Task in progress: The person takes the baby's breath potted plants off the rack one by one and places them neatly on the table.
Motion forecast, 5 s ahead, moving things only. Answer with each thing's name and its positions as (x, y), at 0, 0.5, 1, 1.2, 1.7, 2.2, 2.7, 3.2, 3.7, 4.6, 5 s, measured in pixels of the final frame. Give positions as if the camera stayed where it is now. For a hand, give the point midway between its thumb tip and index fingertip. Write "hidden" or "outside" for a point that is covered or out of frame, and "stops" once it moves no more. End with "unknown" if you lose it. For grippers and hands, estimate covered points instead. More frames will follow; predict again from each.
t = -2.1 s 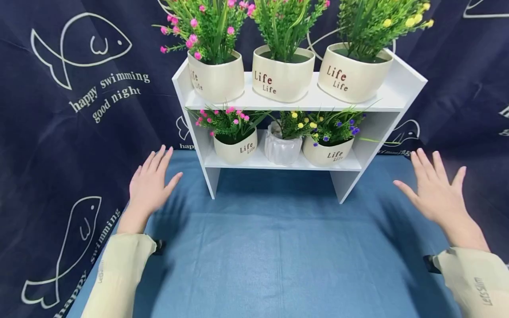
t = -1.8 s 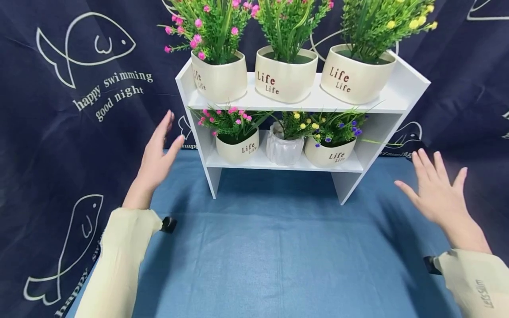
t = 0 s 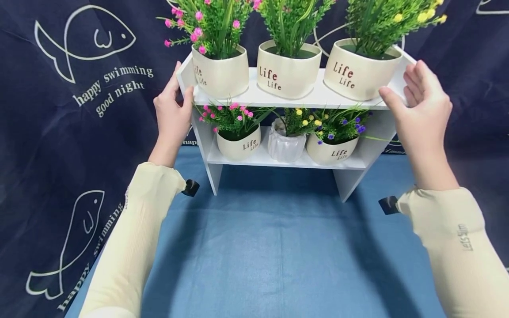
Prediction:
yellow flower plant in cream pot: (365, 51) (365, 51) (365, 52) (367, 52) (384, 52) (396, 57) (407, 65) (421, 72) (434, 84) (415, 114) (400, 121)
right hand: (407, 72) (381, 63) (380, 61) (381, 63) (395, 67) (408, 74) (417, 84) (430, 94) (441, 107) (423, 133) (411, 140)

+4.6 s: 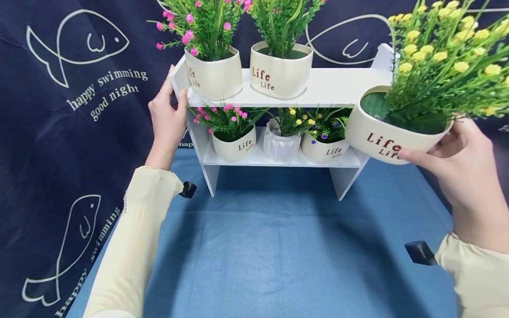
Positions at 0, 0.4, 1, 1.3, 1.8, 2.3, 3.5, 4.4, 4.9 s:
yellow flower plant in cream pot: (406, 111) (392, 119) (355, 135) (332, 150) (297, 175) (284, 189) (258, 215) (239, 217) (229, 221)
right hand: (414, 129) (403, 137) (370, 152) (351, 161) (316, 185) (301, 198) (274, 219) (254, 219) (243, 222)

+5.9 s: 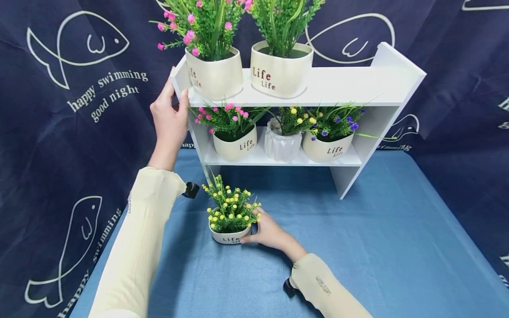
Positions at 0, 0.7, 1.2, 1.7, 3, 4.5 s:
right hand: (246, 228) (269, 188) (281, 150) (301, 111) (307, 66) (297, 63)

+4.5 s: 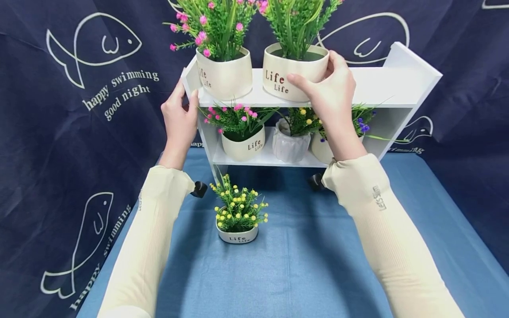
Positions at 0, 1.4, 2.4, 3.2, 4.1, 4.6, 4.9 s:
pink flower plant in cream pot: (296, 55) (301, 69) (306, 90) (306, 111) (305, 132) (307, 136) (308, 141)
right hand: (308, 63) (317, 75) (325, 97) (324, 119) (327, 137) (331, 141) (333, 146)

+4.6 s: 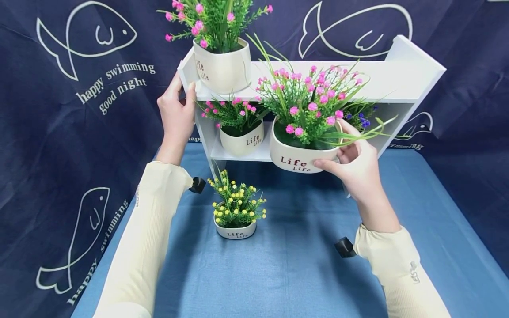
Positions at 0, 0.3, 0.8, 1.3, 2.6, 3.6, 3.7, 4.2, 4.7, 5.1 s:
pink flower plant in cream pot: (307, 132) (307, 136) (308, 146) (306, 160) (299, 186) (292, 201) (291, 203) (284, 210) stops
right hand: (331, 137) (333, 141) (332, 151) (329, 165) (318, 189) (309, 201) (307, 204) (300, 209) (299, 212) (299, 213)

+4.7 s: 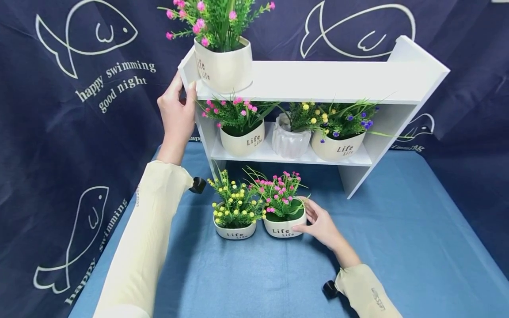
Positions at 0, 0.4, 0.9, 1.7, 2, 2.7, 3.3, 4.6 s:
right hand: (300, 213) (299, 214) (295, 216) (301, 211) (311, 190) (319, 158) (302, 115) (253, 65)

